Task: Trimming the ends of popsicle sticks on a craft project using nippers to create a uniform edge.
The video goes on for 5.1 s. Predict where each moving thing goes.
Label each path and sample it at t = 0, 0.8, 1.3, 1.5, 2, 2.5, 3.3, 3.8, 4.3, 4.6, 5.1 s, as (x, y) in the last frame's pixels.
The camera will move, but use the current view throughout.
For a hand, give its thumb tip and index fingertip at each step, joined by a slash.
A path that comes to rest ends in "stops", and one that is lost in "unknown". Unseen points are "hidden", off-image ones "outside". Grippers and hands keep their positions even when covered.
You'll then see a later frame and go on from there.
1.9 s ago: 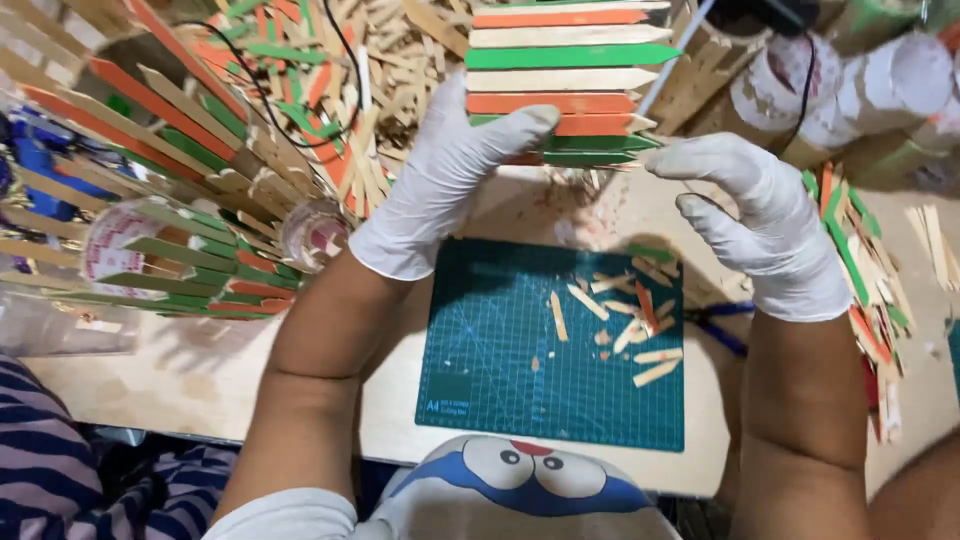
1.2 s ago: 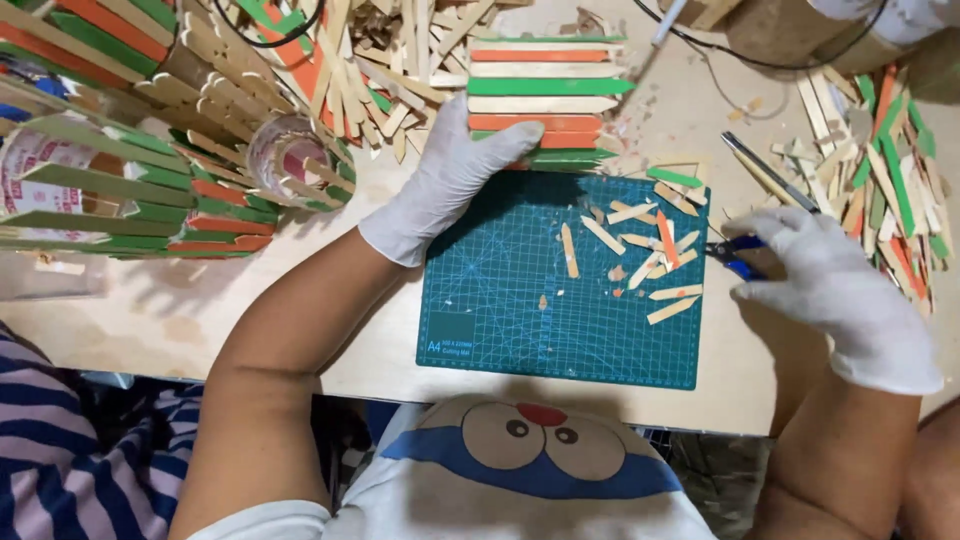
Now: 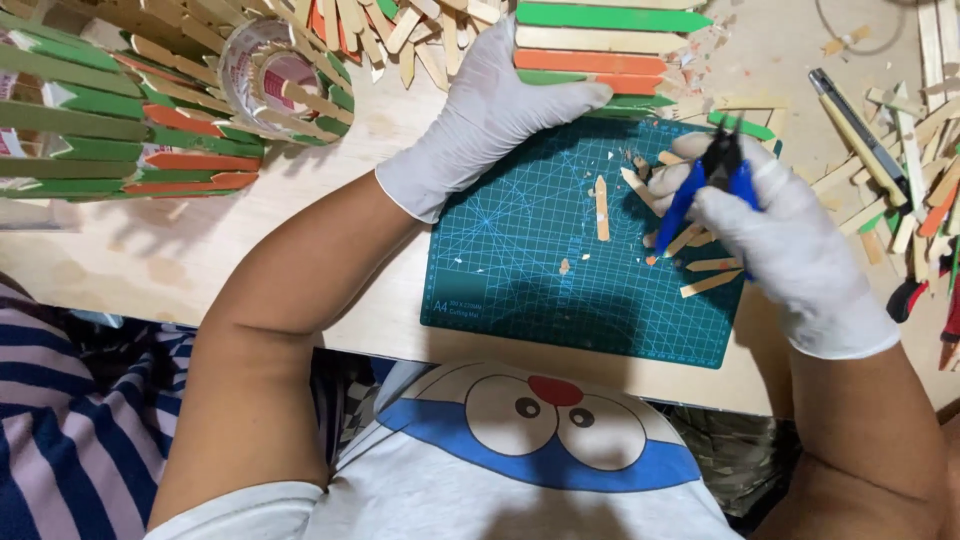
striped popsicle stick cylinder: (597, 50) (602, 31) (609, 29) (611, 29) (613, 25) (610, 28) (616, 28) (617, 21) stops
blue-handled nippers: (717, 177) (704, 118) (704, 114) (702, 111) (702, 111) (698, 105) (697, 84) (716, 96) (714, 87) (711, 73) (726, 86)
left hand: (606, 96)/(593, 24) (610, 83)/(592, 22) (581, 45)/outside (619, 91)/outside (643, 85)/outside (647, 82)/outside (649, 57)/outside (656, 43)/outside unknown
right hand: (688, 193)/(682, 147) (681, 134)/(685, 84) (680, 125)/(675, 97) (677, 125)/(683, 87) (678, 126)/(682, 89) (679, 119)/(680, 87) (678, 83)/(704, 92) (676, 108)/(701, 100) (679, 96)/(708, 69) (678, 78)/(719, 82) (692, 91)/(708, 79)

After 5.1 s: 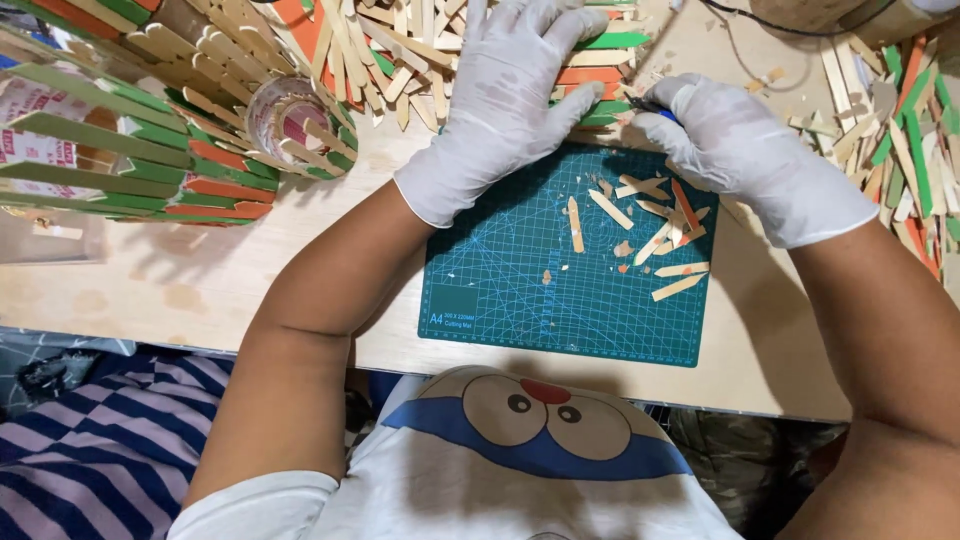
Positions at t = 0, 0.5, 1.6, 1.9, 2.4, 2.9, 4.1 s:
right hand: (636, 120)/(650, 111) (627, 124)/(638, 113) (637, 117)/(649, 104) (641, 107)/(645, 113) (627, 110)/(639, 97) (629, 109)/(635, 103) (623, 139)/(644, 120)

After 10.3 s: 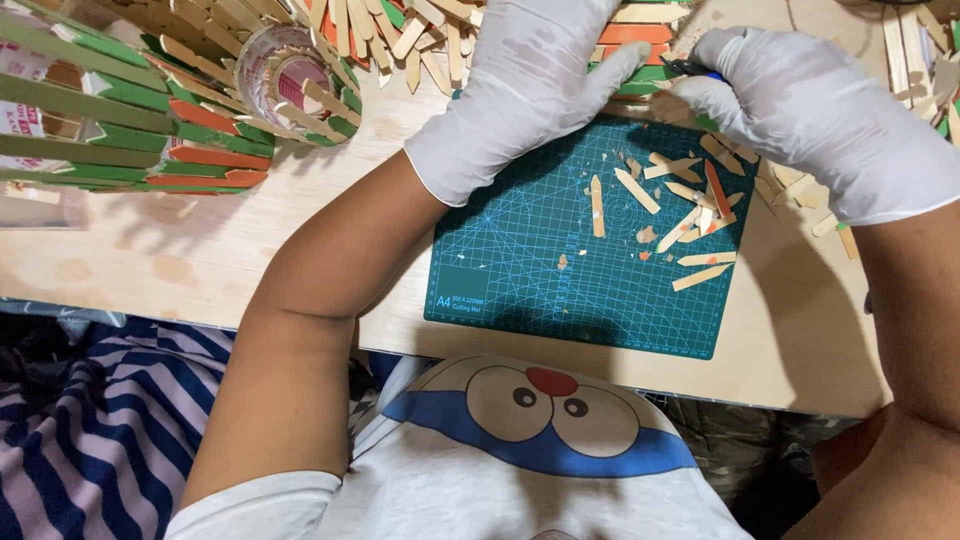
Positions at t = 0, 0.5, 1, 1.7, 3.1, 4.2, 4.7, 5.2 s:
striped popsicle stick cylinder: hidden hidden (601, 35) (578, 158) (576, 143) (564, 140) (558, 141) (557, 144)
blue-handled nippers: (701, 71) (697, 68) (742, 108) (702, 180) (658, 242) (633, 258) (626, 278) (617, 282)
right hand: (676, 91)/(704, 77) (684, 86)/(700, 80) (715, 133)/(750, 78) (680, 191)/(686, 140) (688, 294)/(646, 253) (629, 282)/(611, 285) (607, 294)/(570, 258) (613, 286)/(583, 259)

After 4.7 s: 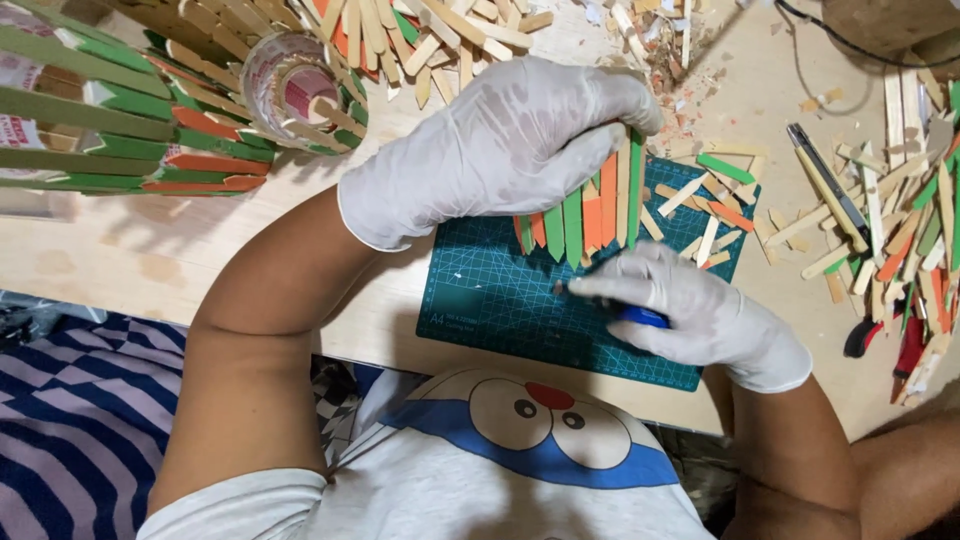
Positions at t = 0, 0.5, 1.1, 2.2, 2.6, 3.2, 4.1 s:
blue-handled nippers: (630, 310) (621, 315) (634, 286) (589, 361) (594, 350) (625, 302) (628, 274)
left hand: (610, 135)/(644, 128) (604, 134)/(647, 126) (606, 134)/(647, 124) (601, 222)/(654, 133) (601, 220)/(654, 124) (591, 226)/(657, 117) (601, 231)/(664, 121)
right hand: (609, 324)/(577, 287) (617, 318)/(589, 289) (637, 302)/(602, 262) (577, 379)/(546, 344) (595, 382)/(602, 348) (637, 329)/(609, 309) (639, 304)/(613, 254)

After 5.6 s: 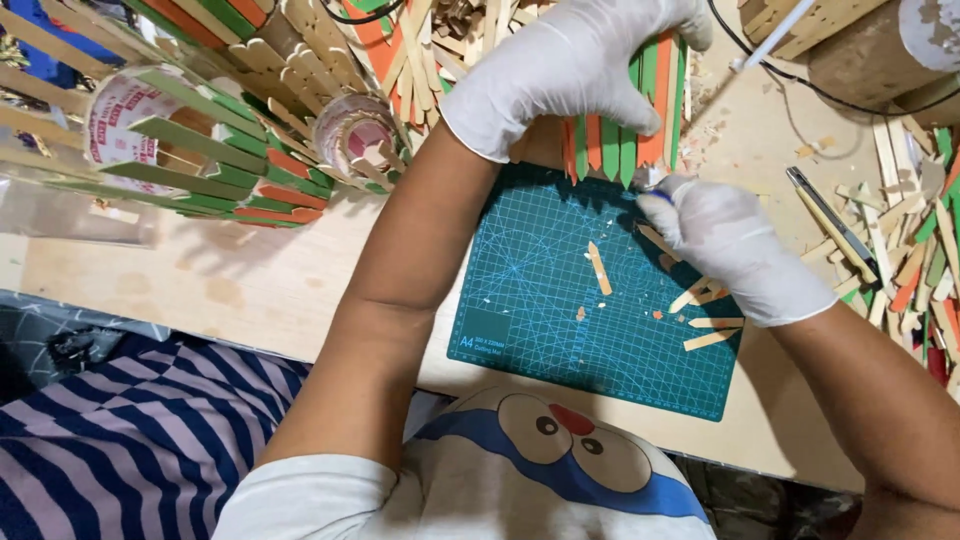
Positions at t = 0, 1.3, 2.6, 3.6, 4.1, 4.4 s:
blue-handled nippers: (657, 191) (661, 176) (671, 164) (657, 172) (664, 171) (664, 166)
left hand: (647, 122)/(688, 46) (628, 116)/(669, 38) (629, 122)/(665, 54) (621, 130)/(656, 70) (628, 134)/(661, 68) (620, 122)/(652, 66)
right hand: (641, 200)/(649, 187) (667, 188)/(655, 184) (661, 174)/(646, 164) (657, 184)/(644, 167) (649, 177)/(679, 187) (643, 169)/(689, 182)

